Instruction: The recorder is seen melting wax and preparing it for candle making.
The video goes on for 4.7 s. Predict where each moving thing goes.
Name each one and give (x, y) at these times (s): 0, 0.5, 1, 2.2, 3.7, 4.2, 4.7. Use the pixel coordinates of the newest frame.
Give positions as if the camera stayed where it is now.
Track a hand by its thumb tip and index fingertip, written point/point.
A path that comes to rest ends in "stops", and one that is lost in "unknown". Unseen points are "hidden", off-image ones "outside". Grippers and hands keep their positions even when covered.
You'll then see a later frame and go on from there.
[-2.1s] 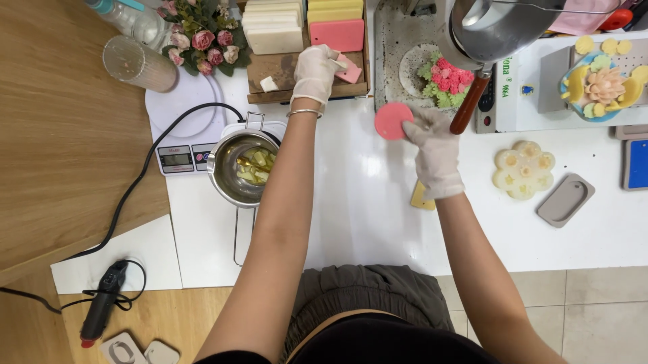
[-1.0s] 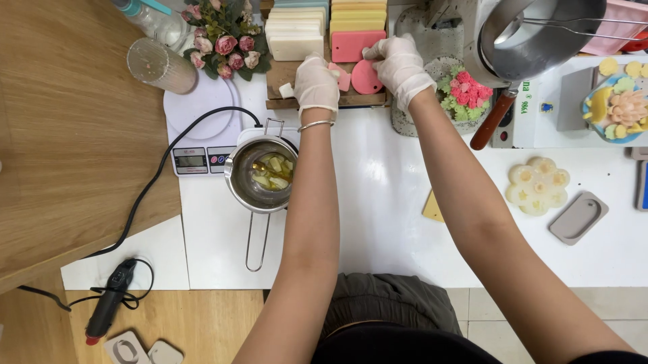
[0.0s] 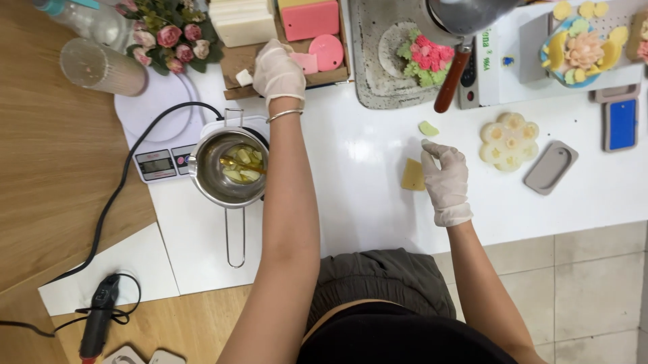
yellow wax tablet piece: (413, 176) (410, 178) (268, 65) (296, 68) stops
small pale green wax piece: (428, 128) (428, 128) (428, 128) (394, 119) (178, 286) stops
gold stirring spoon: (250, 168) (250, 168) (250, 168) (250, 168) (250, 168) (250, 168) (298, 180)
left hand: (287, 56)/(286, 57) (395, 163)/(384, 145) (339, 224)/(335, 210) (359, 231)/(347, 234) unknown
right hand: (425, 157)/(424, 150) (406, 179)/(430, 161) (292, 62)/(291, 53) (407, 119)/(420, 107) (361, 164)/(360, 151) (368, 168)/(368, 153) (332, 150)/(345, 128)

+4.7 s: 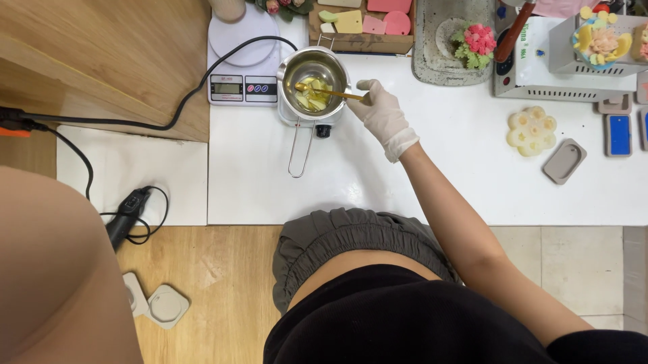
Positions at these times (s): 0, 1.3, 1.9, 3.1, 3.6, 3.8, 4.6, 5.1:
steel melting pot with wire handle: (314, 84) (331, 84) (325, 88) (317, 89) (321, 86) (326, 86) (329, 85) (336, 87)
gold stirring spoon: (333, 93) (339, 78) (333, 95) (334, 103) (350, 83) (344, 99) (349, 95) (356, 88)
left hand: outside (327, 150)/(306, 144) (318, 151)/(325, 156) (313, 149)/(319, 154) (318, 146)/(321, 152) (318, 145)/(323, 150) (321, 149)/(323, 152) (324, 151)/(323, 153)
right hand: (352, 101)/(362, 85) (357, 98)/(353, 93) (352, 102)/(346, 96) (340, 113)/(333, 110) (358, 92)/(358, 88) (355, 107)/(353, 102) (360, 105)/(361, 100) (376, 97)/(378, 98)

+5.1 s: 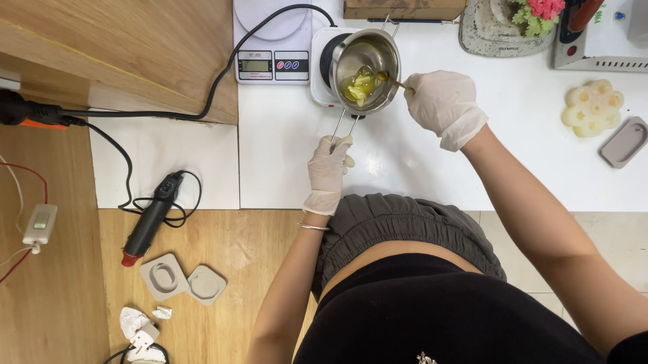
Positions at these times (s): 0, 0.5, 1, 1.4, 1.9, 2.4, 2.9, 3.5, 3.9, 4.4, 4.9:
steel melting pot with wire handle: (364, 72) (366, 72) (367, 72) (370, 73) (372, 72) (376, 79) (373, 79) (376, 78) (376, 79) (369, 75) (362, 82)
gold stirring spoon: (396, 82) (377, 109) (395, 96) (404, 78) (402, 87) (396, 106) (396, 100) (396, 108) (391, 113) (376, 113) (385, 92)
right hand: (410, 87)/(411, 88) (392, 116)/(392, 120) (407, 96)/(409, 99) (413, 93)/(420, 97) (415, 98)/(418, 104) (408, 107)/(411, 108) (407, 104)/(410, 108) (401, 114)/(403, 118) (395, 124)/(396, 131) (379, 116)/(375, 129) (384, 103)/(391, 78)

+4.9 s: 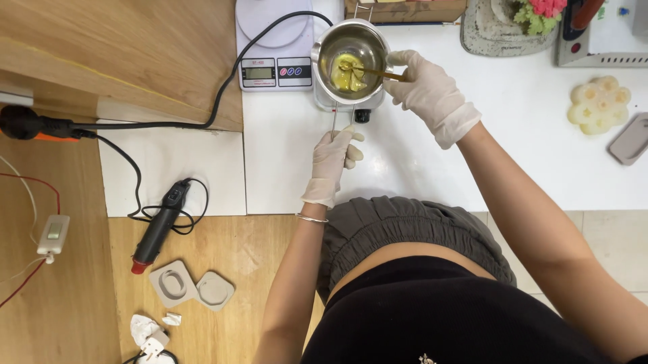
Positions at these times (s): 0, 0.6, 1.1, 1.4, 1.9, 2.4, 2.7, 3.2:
steel melting pot with wire handle: (351, 63) (305, 129) (305, 129) (305, 129) (305, 129) (305, 129) (305, 129) hidden
gold stirring spoon: (377, 72) (322, 160) (322, 160) (322, 160) (322, 160) (322, 160) (322, 160) hidden
black heat gun with red nozzle: (168, 213) (168, 213) (116, 224) (79, 228) (144, 224) (193, 269) (206, 246) (249, 227)
left hand: (349, 128)/(354, 138) (175, 207)/(173, 200) (149, 174)/(138, 164) (134, 180)/(111, 183) (166, 178)/(150, 157) (234, 205)/(250, 164) (188, 174)/(203, 145) (229, 226)/(241, 183)
right hand: (385, 86)/(392, 61) (443, 140)/(436, 133) (378, 175)/(368, 158) (356, 178)/(345, 162) (254, 199)/(238, 149) (249, 232)/(207, 178) (253, 199)/(238, 151) (301, 192)/(275, 138)

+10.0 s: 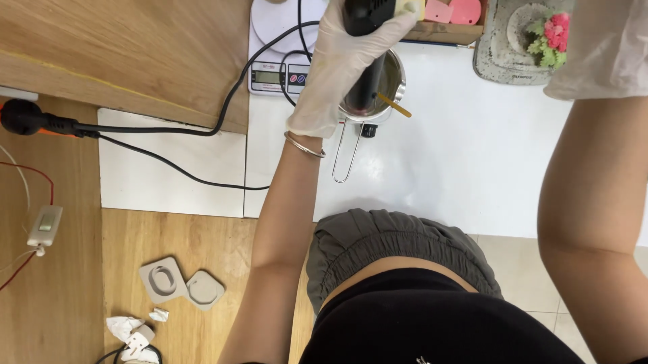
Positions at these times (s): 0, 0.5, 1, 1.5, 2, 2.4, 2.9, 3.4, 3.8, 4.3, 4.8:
gold stirring spoon: (388, 102) (387, 91) (360, 87) (365, 88) (371, 81) (369, 101) (393, 105) (398, 106) (402, 103) (405, 101) (412, 96)
black heat gun with red nozzle: (367, 40) (355, 30) (349, 32) (351, 37) (355, 39) (357, 40) (359, 38) (360, 39) stops
left hand: (410, 20)/(393, 2) (382, 4)/(365, 9) (367, 14)/outside (365, 19)/(344, 9) (358, 21)/(334, 10) (361, 21)/(337, 13) (362, 22)/(342, 17) (361, 21)/(343, 17) (360, 21)/(339, 11) (359, 24)/(340, 12) (355, 26)/(336, 19)
right hand: (474, 8)/(473, 2) (408, 107)/(420, 84) (360, 114)/(361, 100) (362, 114)/(360, 102) (379, 103)/(381, 91) (372, 117)/(376, 110) (420, 136)/(408, 121) (426, 134)/(416, 120) (431, 131)/(422, 118) (432, 127)/(424, 115) (443, 124)/(432, 111)

